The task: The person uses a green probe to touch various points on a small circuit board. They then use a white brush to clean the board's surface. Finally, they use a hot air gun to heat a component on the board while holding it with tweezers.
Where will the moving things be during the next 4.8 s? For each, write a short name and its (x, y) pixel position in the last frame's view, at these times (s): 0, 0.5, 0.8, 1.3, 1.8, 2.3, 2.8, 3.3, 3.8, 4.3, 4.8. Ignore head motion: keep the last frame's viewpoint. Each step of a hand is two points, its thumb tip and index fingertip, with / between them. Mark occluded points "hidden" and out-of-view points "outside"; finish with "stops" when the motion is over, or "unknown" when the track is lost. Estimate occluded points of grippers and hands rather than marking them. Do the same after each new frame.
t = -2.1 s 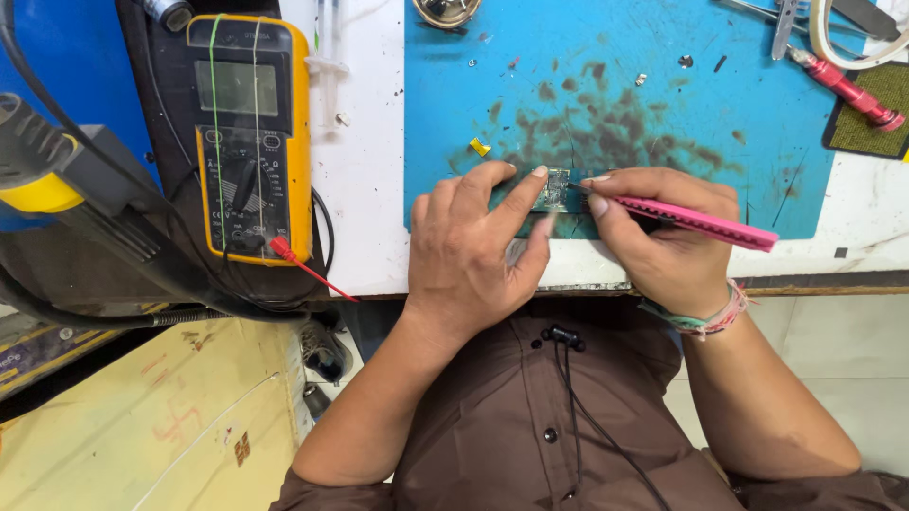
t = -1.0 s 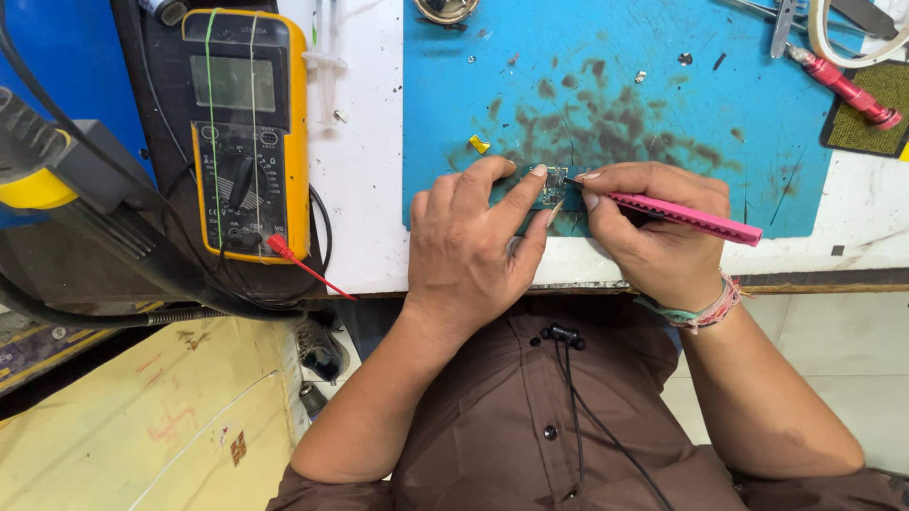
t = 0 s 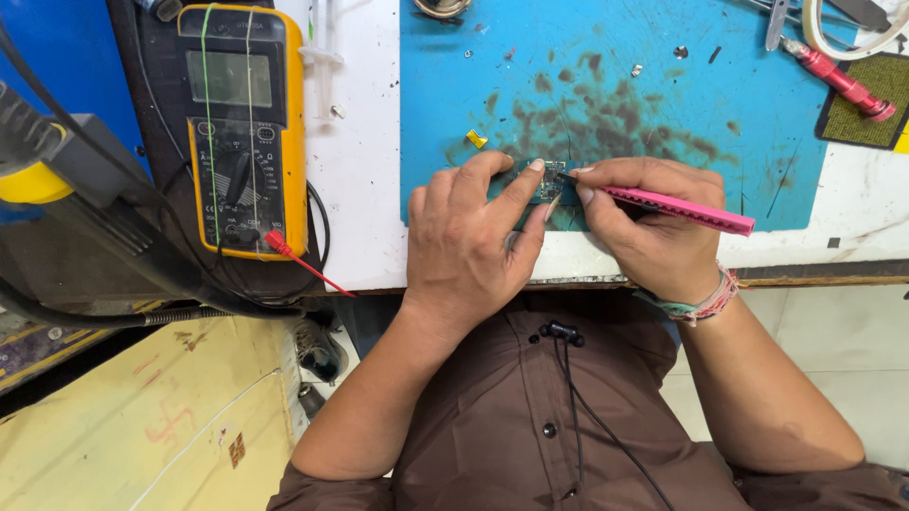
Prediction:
small green circuit board: (561, 185) (564, 184) (565, 184) (565, 185) (568, 184) (568, 184) (568, 185) (571, 190) (583, 190) (599, 172) (577, 179)
pink utility knife: (660, 203) (661, 199) (661, 199) (661, 202) (669, 198) (667, 200) (669, 201) (668, 209) (678, 98) (728, 85) (728, 85)
red screwdriver: (838, 81) (838, 81) (838, 81) (838, 81) (838, 81) (838, 81) (838, 81) (838, 81) (838, 81) (887, 58) (889, 140)
left hand: (544, 211)/(539, 165) (545, 212)/(540, 165) (544, 213)/(540, 163) (545, 212)/(539, 165) (547, 213)/(539, 165) (548, 212)/(540, 163) (547, 211)/(540, 164) (549, 218)/(546, 169) (541, 218)/(538, 167) (556, 193)/(553, 135) (538, 199)/(533, 140)
right hand: (589, 187)/(588, 171) (592, 188)/(589, 168) (592, 189)/(588, 170) (591, 187)/(590, 169) (596, 185)/(592, 168) (594, 186)/(591, 169) (594, 187)/(591, 167) (596, 191)/(593, 175) (662, 155)/(695, 182) outside (863, 113)/(879, 106)

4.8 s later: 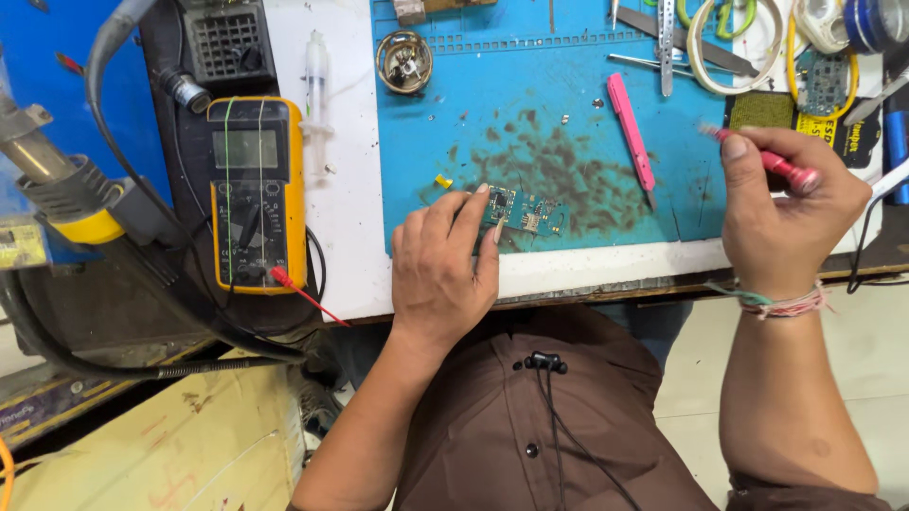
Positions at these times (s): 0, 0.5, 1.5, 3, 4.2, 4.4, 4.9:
red screwdriver: (767, 160) (717, 114) stops
green soldering probe: hidden hidden (665, 256) (605, 252) stops
left hand: (494, 233)/(483, 185) (495, 247)/(474, 198) (496, 245)/(492, 215) stops
right hand: (732, 142)/(743, 135) (829, 116)/(859, 96) (641, 239)/(649, 231) (575, 237)/(590, 238) stops

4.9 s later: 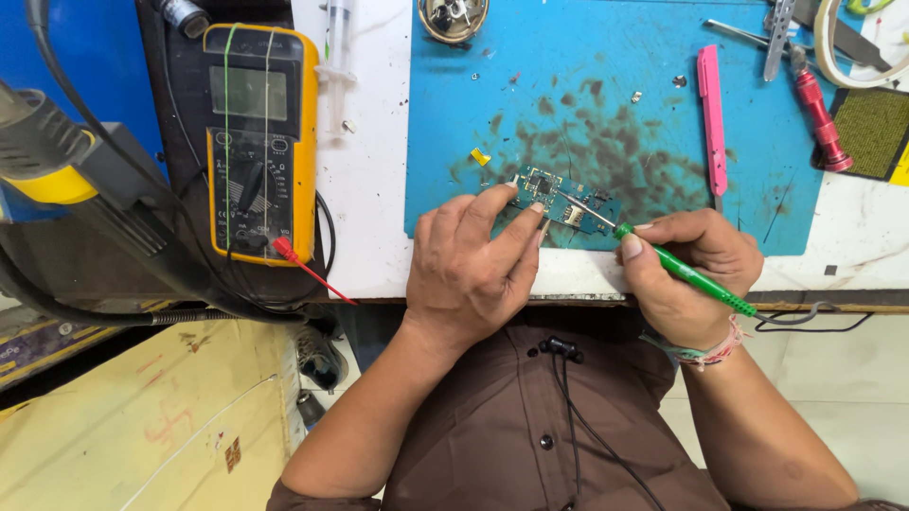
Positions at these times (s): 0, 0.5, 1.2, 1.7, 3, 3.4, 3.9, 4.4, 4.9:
small green circuit board: (564, 200) (565, 199) (568, 200) (567, 200) (553, 194) (541, 193) (548, 194) stops
green soldering probe: (660, 257) (660, 255) (659, 253) (657, 255) (635, 255) (671, 231) (640, 283) stops
left hand: (535, 237)/(538, 205) (536, 237)/(539, 205) (538, 235)/(541, 204) (537, 237)/(539, 204) (536, 238)/(521, 166) (545, 239)/(527, 170) (534, 239)/(525, 179) stops
right hand: (633, 236)/(647, 233) (634, 236)/(648, 233) (631, 234)/(642, 231) (630, 235)/(641, 232) (617, 259)/(618, 216) (658, 228)/(668, 205) (614, 262)/(636, 256) stops

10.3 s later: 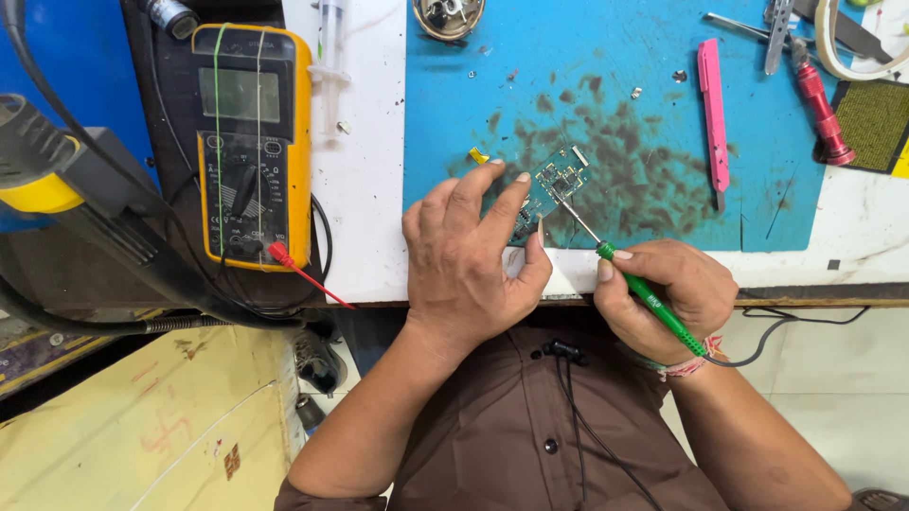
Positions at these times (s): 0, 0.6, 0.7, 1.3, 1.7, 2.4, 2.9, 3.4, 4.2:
small green circuit board: (546, 193) (545, 193) (546, 192) (545, 192) (546, 193) (545, 193) (545, 193) (546, 193) (570, 200)
green soldering probe: (632, 280) (635, 280) (634, 279) (633, 280) (631, 282) (630, 282) (631, 280) (631, 281) (673, 254)
right hand: (611, 259)/(628, 255) (611, 258)/(627, 256) (611, 257)/(626, 254) (611, 257)/(630, 256) (609, 258)/(626, 256) (607, 258)/(624, 256) (608, 257)/(626, 256) (610, 257)/(627, 255) (663, 266)/(672, 236)

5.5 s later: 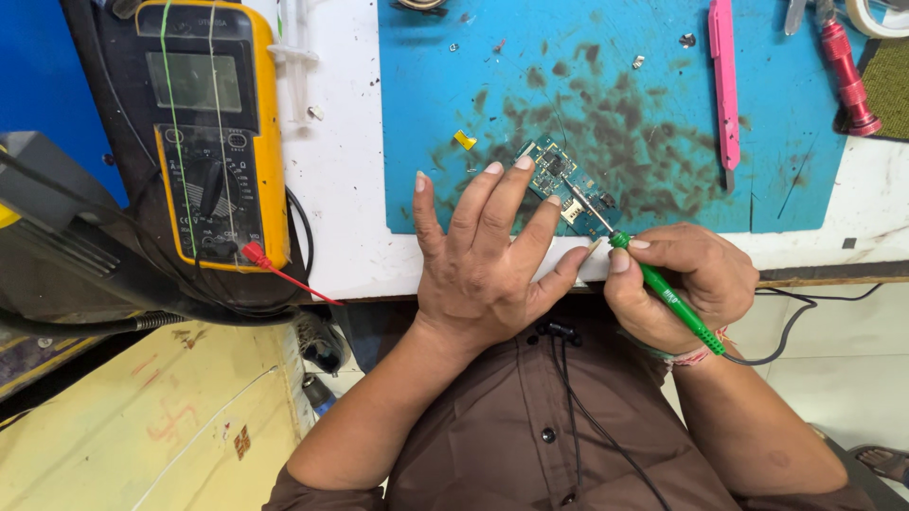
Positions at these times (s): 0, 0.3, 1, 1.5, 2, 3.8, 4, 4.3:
right hand: (623, 240)/(644, 242) (620, 233)/(641, 238) (619, 234)/(638, 235) (617, 236)/(640, 238) (627, 240)/(648, 242) (609, 212)/(629, 215) (621, 233)/(639, 236) (624, 239)/(644, 240)

